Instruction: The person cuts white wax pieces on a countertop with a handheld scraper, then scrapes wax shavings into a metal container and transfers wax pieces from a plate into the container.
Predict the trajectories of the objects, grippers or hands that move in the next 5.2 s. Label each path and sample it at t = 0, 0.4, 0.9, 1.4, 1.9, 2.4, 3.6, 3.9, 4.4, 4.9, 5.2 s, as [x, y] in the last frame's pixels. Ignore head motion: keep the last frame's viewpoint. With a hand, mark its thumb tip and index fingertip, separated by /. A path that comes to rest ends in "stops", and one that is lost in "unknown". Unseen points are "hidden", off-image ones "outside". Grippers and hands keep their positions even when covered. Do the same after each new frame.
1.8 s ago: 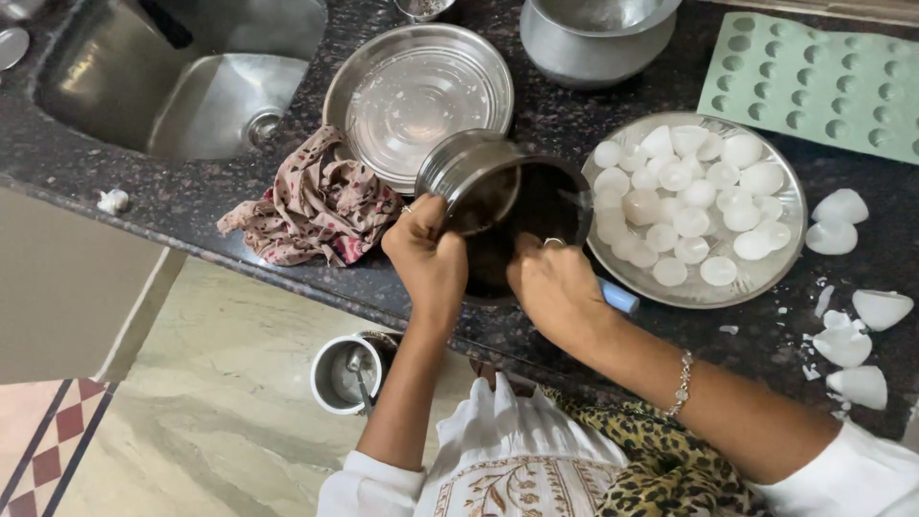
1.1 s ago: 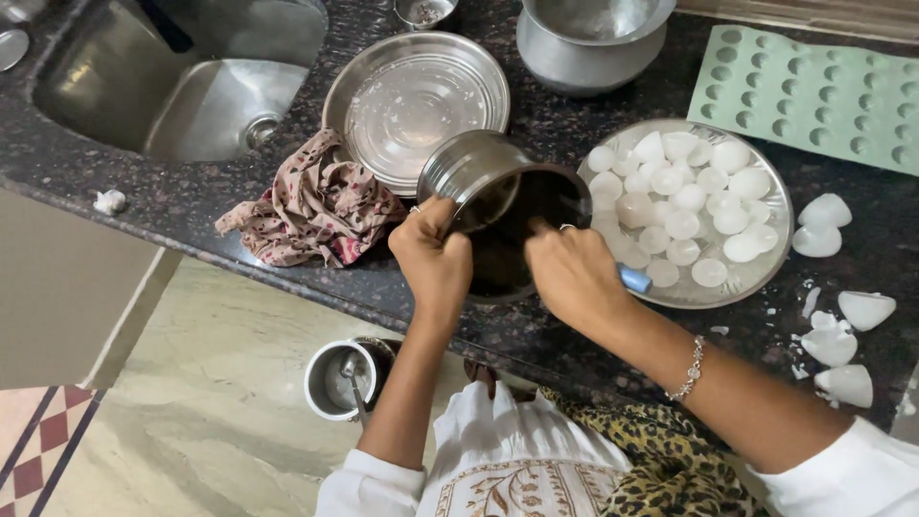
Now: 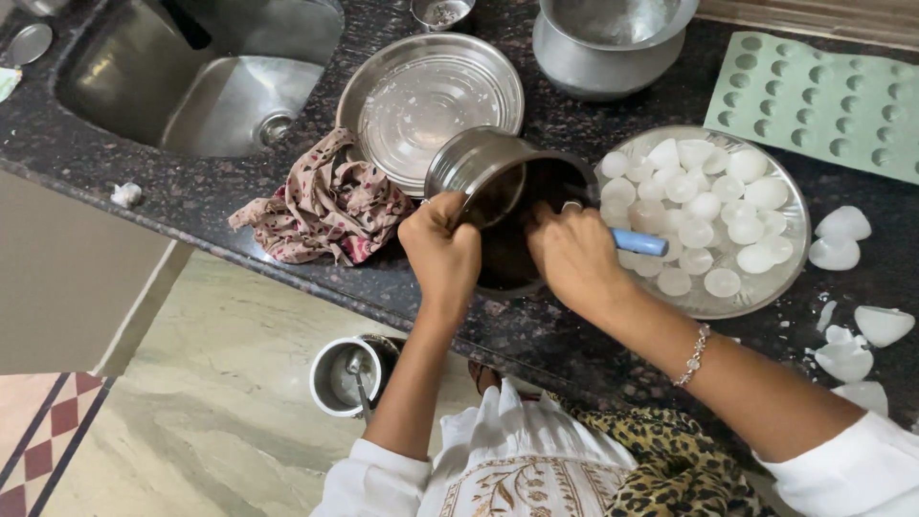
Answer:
straight-sided steel pot: [510, 203] [512, 199] [517, 198] [513, 193] [521, 206] [518, 209] [529, 210] [535, 210] [536, 203] [537, 200] [541, 194]
blue-handled knife: [632, 241] [637, 228] [636, 240] [636, 225] [636, 221] [632, 198] [655, 244] [651, 237] [654, 265] [656, 262] [629, 281]
left hand: [455, 231]/[450, 223] [459, 226]/[446, 221] [454, 223]/[446, 216] [457, 221]/[444, 214] [449, 220]/[449, 208] [461, 218]/[459, 205] [465, 220]/[460, 212] [467, 215]/[469, 193] [490, 220]/[497, 194] [483, 213]/[484, 200] [491, 212]/[496, 193]

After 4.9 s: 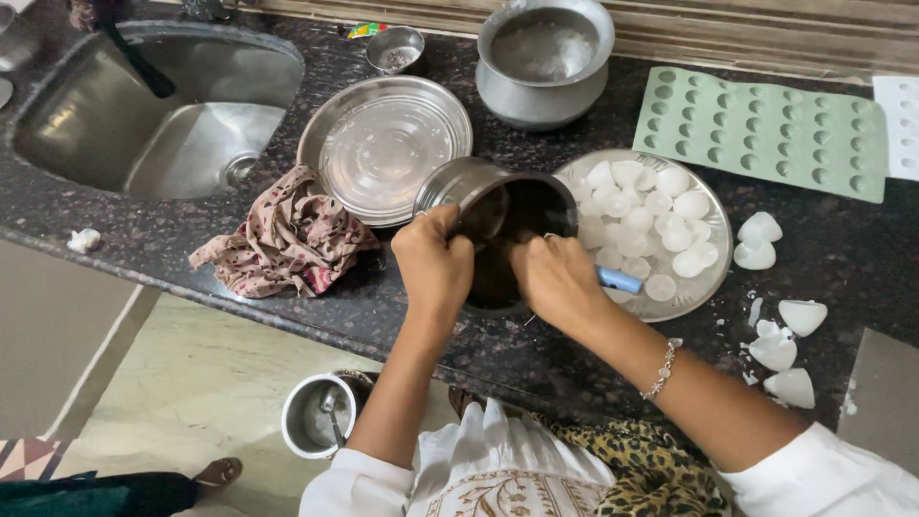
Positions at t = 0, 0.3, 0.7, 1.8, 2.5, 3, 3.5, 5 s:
blue-handled knife: [613, 279] [592, 298] [604, 297] [611, 286] [619, 264] [615, 247] [607, 283] [617, 274]
right hand: [525, 270]/[530, 275] [511, 278]/[514, 284] [519, 274]/[521, 280] [524, 271]/[528, 276] [524, 262]/[525, 255] [523, 261]/[522, 250] [515, 270]/[521, 272] [522, 272]/[526, 274]

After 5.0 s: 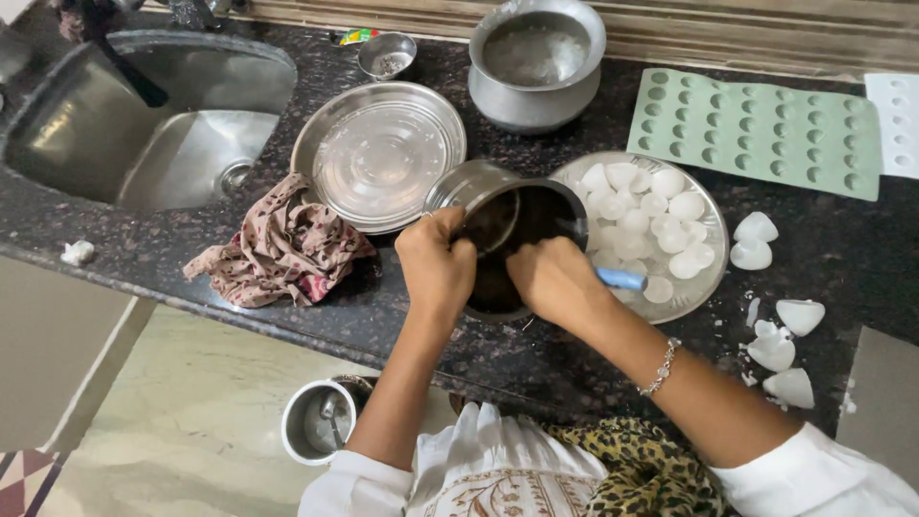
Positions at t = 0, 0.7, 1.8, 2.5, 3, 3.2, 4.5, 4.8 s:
blue-handled knife: [615, 277] [610, 276] [612, 296] [607, 309] [614, 299] [609, 312] [615, 275] [617, 278]
left hand: [452, 246]/[450, 233] [453, 246]/[458, 225] [459, 250]/[469, 225] [463, 248]/[472, 230] [463, 248]/[472, 227] [460, 248]/[470, 225] [457, 247]/[463, 232] [451, 242]/[457, 222]

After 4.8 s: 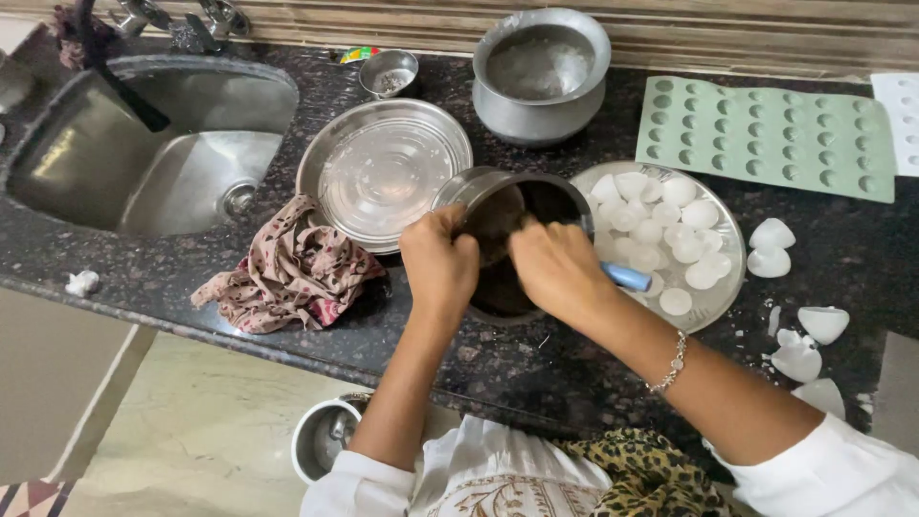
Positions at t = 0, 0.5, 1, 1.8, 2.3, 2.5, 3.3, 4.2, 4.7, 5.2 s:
straight-sided steel pot: [510, 238] [508, 228] [514, 241] [490, 246] [486, 267] [489, 267] [500, 262] [506, 254] [506, 244] [491, 252]
blue-handled knife: [620, 274] [613, 286] [650, 295] [724, 338] [707, 276] [706, 269] [708, 271] [708, 264] [723, 259] [730, 302]
left hand: [455, 239]/[461, 220] [447, 236]/[459, 215] [475, 245]/[481, 225] [468, 209]/[513, 168] [443, 222]/[484, 188] [442, 225]/[486, 188] [456, 216]/[496, 180] [459, 210]/[498, 172] [468, 200]/[494, 165] [529, 219]/[551, 187]
right hand: [527, 260]/[528, 261] [519, 251]/[523, 258] [552, 273]/[552, 271] [611, 294]/[591, 277] [574, 296]/[594, 255] [560, 323]/[592, 255] [559, 289]/[606, 257] [562, 277]/[605, 247] [591, 270]/[616, 255] [614, 274]/[583, 257]

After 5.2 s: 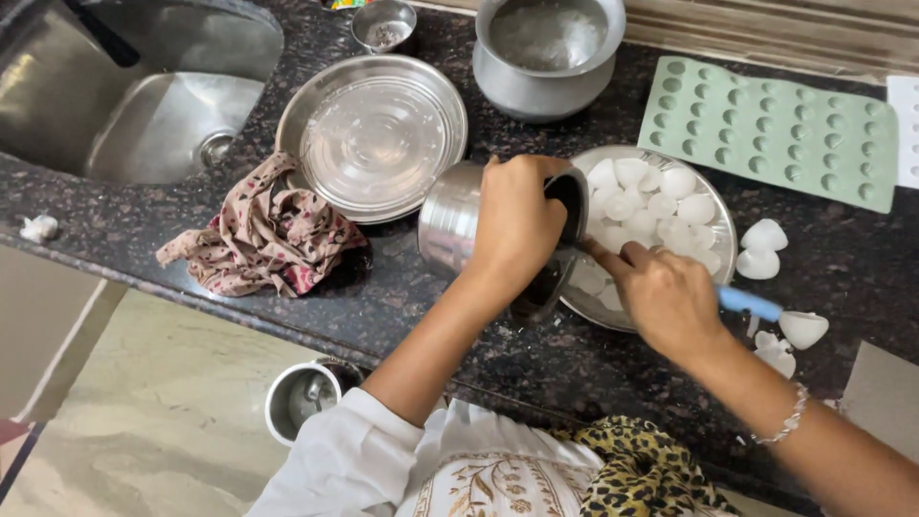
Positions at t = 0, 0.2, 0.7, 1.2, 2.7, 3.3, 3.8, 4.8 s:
straight-sided steel pot: [495, 234] [492, 233] [496, 233] [494, 239] [499, 237] [500, 242] [508, 241] [473, 248]
blue-handled knife: [740, 300] [723, 321] [694, 326] [702, 308] [686, 312] [714, 298] [667, 344] [615, 387]
left hand: [539, 201]/[565, 167] [544, 210]/[568, 175] [550, 210]/[574, 180] [549, 217]/[575, 192] [553, 221]/[584, 196] [549, 229]/[578, 198] [550, 234]/[580, 195] [466, 292]/[505, 263]
right hand: [621, 263]/[589, 242] [605, 278]/[580, 253] [592, 289]/[565, 269] [592, 283]/[566, 265] [585, 282]/[575, 277] [598, 275]/[576, 262] [569, 310]/[568, 305] [527, 337]/[511, 314]

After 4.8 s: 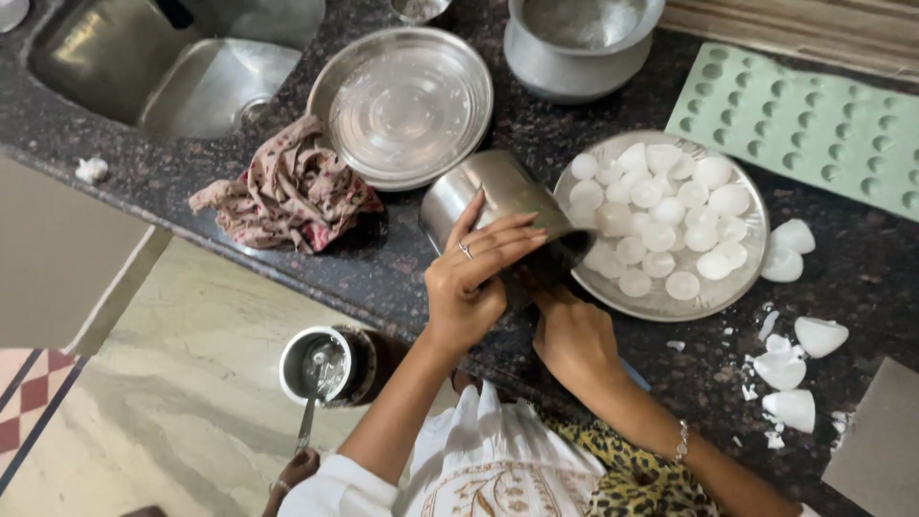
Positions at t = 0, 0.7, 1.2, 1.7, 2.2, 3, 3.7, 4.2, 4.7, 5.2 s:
straight-sided steel pot: [503, 223] [497, 216] [496, 216] [513, 210] [523, 214] [527, 211] [521, 213] [673, 171] [885, 107] outside
blue-handled knife: [632, 375] [608, 350] hidden hidden hidden hidden hidden hidden outside outside
left hand: [491, 267]/[536, 241] [484, 257]/[524, 236] [480, 255]/[514, 233] [487, 256]/[525, 236] [498, 257]/[538, 240] [503, 254]/[540, 241] [498, 250]/[537, 232] [617, 235]/[687, 218] [862, 222]/[903, 221] outside
right hand: [546, 316]/[532, 292] [530, 300]/[527, 293] [523, 322]/[519, 316] [527, 307]/[525, 304] [533, 333]/[534, 325] [549, 340]/[546, 321] [542, 332]/[538, 323] [678, 261]/[680, 235] [812, 270]/[794, 231] [821, 217]/[817, 192]

